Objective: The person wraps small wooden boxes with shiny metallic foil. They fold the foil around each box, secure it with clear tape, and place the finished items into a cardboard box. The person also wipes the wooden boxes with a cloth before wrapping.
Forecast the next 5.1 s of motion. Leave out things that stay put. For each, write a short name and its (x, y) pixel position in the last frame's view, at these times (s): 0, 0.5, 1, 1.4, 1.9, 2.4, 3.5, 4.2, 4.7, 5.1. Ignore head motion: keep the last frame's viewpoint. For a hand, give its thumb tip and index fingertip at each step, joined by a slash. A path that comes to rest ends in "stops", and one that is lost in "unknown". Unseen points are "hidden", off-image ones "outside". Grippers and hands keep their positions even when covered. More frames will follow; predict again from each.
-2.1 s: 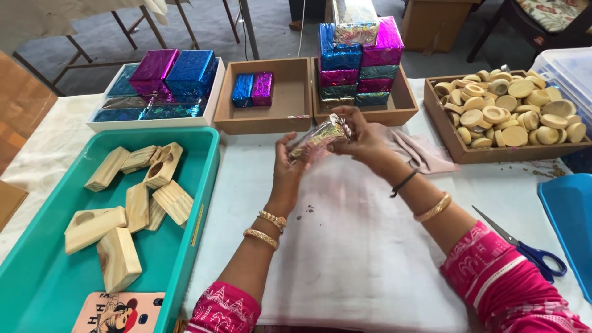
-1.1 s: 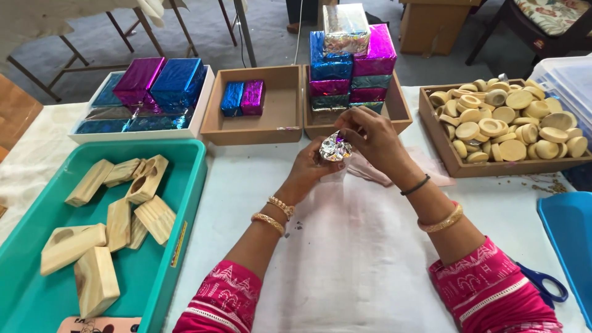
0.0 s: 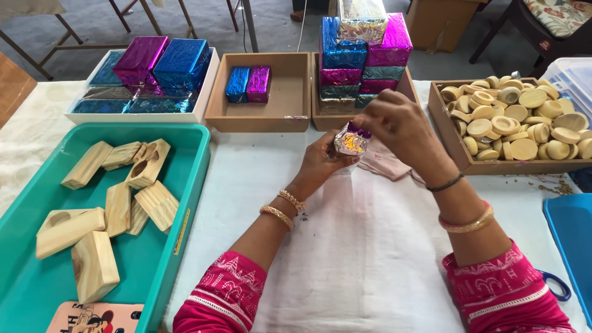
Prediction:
small box wrapped in silver foil: (351, 145) (347, 144) (349, 145) (350, 145) (344, 152) (345, 152) (344, 152) (342, 153) stops
left hand: (358, 159)/(352, 138) (355, 159)/(349, 134) (357, 161)/(352, 138) (358, 160)/(352, 137) (350, 145)/(351, 140) (349, 140)/(344, 140) (349, 136)/(347, 136) (346, 130)/(349, 131) (338, 146)/(337, 134) (340, 141)/(334, 134)
right hand: (357, 125)/(365, 120) (359, 132)/(370, 123) (366, 137)/(365, 128) (350, 147)/(357, 111) (350, 133)/(356, 120) (356, 139)/(360, 118) (353, 136)/(361, 118) (343, 144)/(353, 128) stops

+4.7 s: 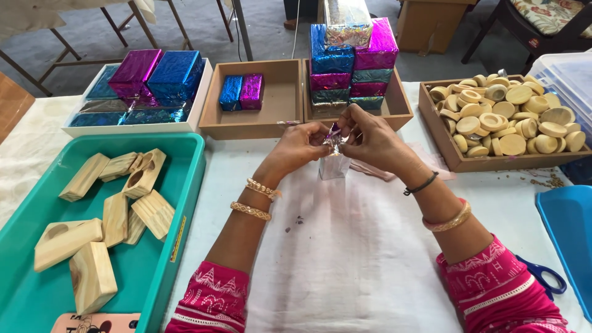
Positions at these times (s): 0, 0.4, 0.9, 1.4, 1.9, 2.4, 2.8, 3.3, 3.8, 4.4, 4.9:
left hand: (332, 149)/(331, 138) (334, 144)/(328, 138) (337, 138)/(332, 134) (336, 139)/(331, 137) (337, 139)/(331, 135) (336, 138)/(331, 135) (333, 136)/(330, 135) (329, 128)/(331, 127) (327, 127)/(318, 130) (330, 144)/(319, 140) (328, 145)/(320, 143)
right hand: (340, 147)/(346, 127) (340, 144)/(347, 127) (343, 140)/(352, 123) (343, 141)/(352, 123) (346, 136)/(354, 120) (346, 133)/(353, 118) (342, 140)/(347, 125) (341, 144)/(340, 137) (335, 147)/(332, 141) (334, 147)/(343, 126) (333, 147)/(341, 125)

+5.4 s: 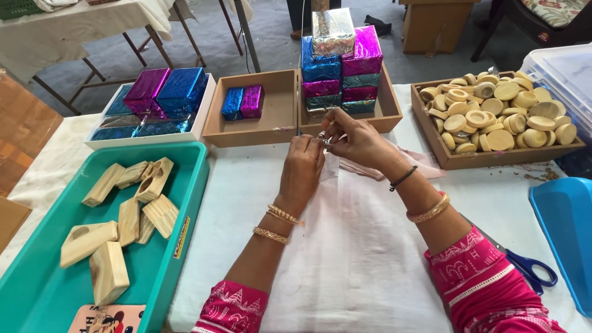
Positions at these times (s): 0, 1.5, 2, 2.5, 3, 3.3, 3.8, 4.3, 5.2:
left hand: (323, 149)/(320, 140) (333, 171)/(330, 147) (332, 172)/(329, 142) (332, 172)/(330, 142) (333, 173)/(330, 144) (334, 173)/(331, 148) (328, 159)/(318, 131) (326, 158)/(327, 145) (325, 158)/(326, 146)
right hand: (329, 146)/(326, 126) (327, 134)/(328, 130) (343, 118)/(338, 116) (328, 132)/(331, 129) (328, 136)/(328, 132) (328, 140)/(331, 137) (332, 154)/(327, 148) (338, 142)/(337, 131) (346, 130)/(342, 123)

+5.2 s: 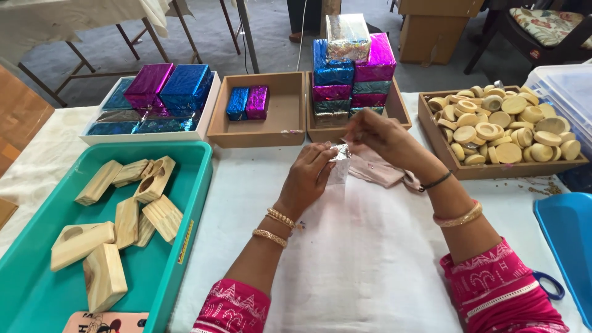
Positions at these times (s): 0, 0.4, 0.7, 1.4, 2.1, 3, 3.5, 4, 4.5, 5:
piece of clear tape: hidden hidden hidden hidden outside outside outside (470, 234) (334, 151) hidden
left hand: (334, 162)/(337, 150) (334, 162)/(338, 147) (333, 163)/(337, 149) (334, 171)/(338, 152) (329, 177)/(339, 158) (324, 176)/(336, 157) (325, 173)/(332, 155) stops
right hand: (357, 135)/(354, 128) (344, 153)/(343, 141) (345, 150)/(342, 139) outside outside outside outside (472, 240)/(478, 241) (332, 149)/(342, 148) (332, 154)/(342, 141)

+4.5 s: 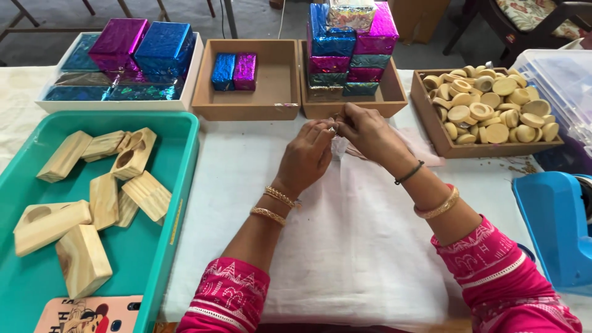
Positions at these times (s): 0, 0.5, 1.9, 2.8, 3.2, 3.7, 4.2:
small box wrapped in silver foil: (338, 142) (337, 138) (333, 136) (341, 126) (337, 123) (262, 65) (226, 54)
left hand: (330, 141)/(333, 130) (328, 143)/(330, 124) (337, 146)/(330, 126) (328, 144)/(337, 129) (323, 136)/(324, 135) (254, 76)/(256, 79) (222, 55)/(222, 66)
right hand: (335, 123)/(345, 122) (334, 128)/(344, 115) (348, 129)/(338, 118) (352, 118)/(344, 109) (348, 120)/(351, 97) (348, 121)/(337, 122) (339, 130)/(333, 132)

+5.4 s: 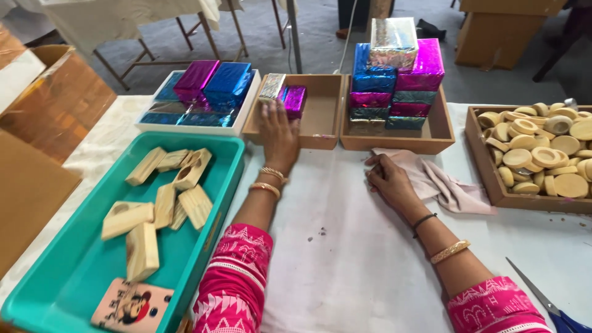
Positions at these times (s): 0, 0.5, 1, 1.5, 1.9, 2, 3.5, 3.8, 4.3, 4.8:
pale pink cloth: (437, 184) (437, 184) (399, 167) (399, 165) (370, 211) (368, 209) (327, 188) (346, 174) (346, 241) (337, 179)
wooden box with two round hollows: (192, 168) (192, 168) (184, 151) (319, 163) (367, 175) (364, 173) (346, 159) (340, 158) (313, 149) (349, 161)
plain wooden box: (186, 159) (186, 159) (236, 170) (311, 186) (355, 221) (356, 221) (350, 212) (350, 212) (334, 198) (351, 231)
left hand: (298, 121)/(280, 101) (253, 152)/(243, 146) (195, 165)/(181, 153) (318, 172)/(309, 139) (373, 167)/(363, 141) (368, 165)/(345, 140) (328, 160)/(345, 149) (326, 161)/(342, 150) (294, 150)/(318, 130) (329, 155)/(352, 148)
right hand: (367, 172)/(367, 168) (372, 170)/(373, 166) (407, 165)/(407, 158) (405, 138)/(402, 133) (388, 145)/(364, 147) (383, 150)/(351, 156) (354, 185)/(346, 168) (366, 181)/(359, 176) (336, 211)/(336, 200) (336, 189)/(344, 164)

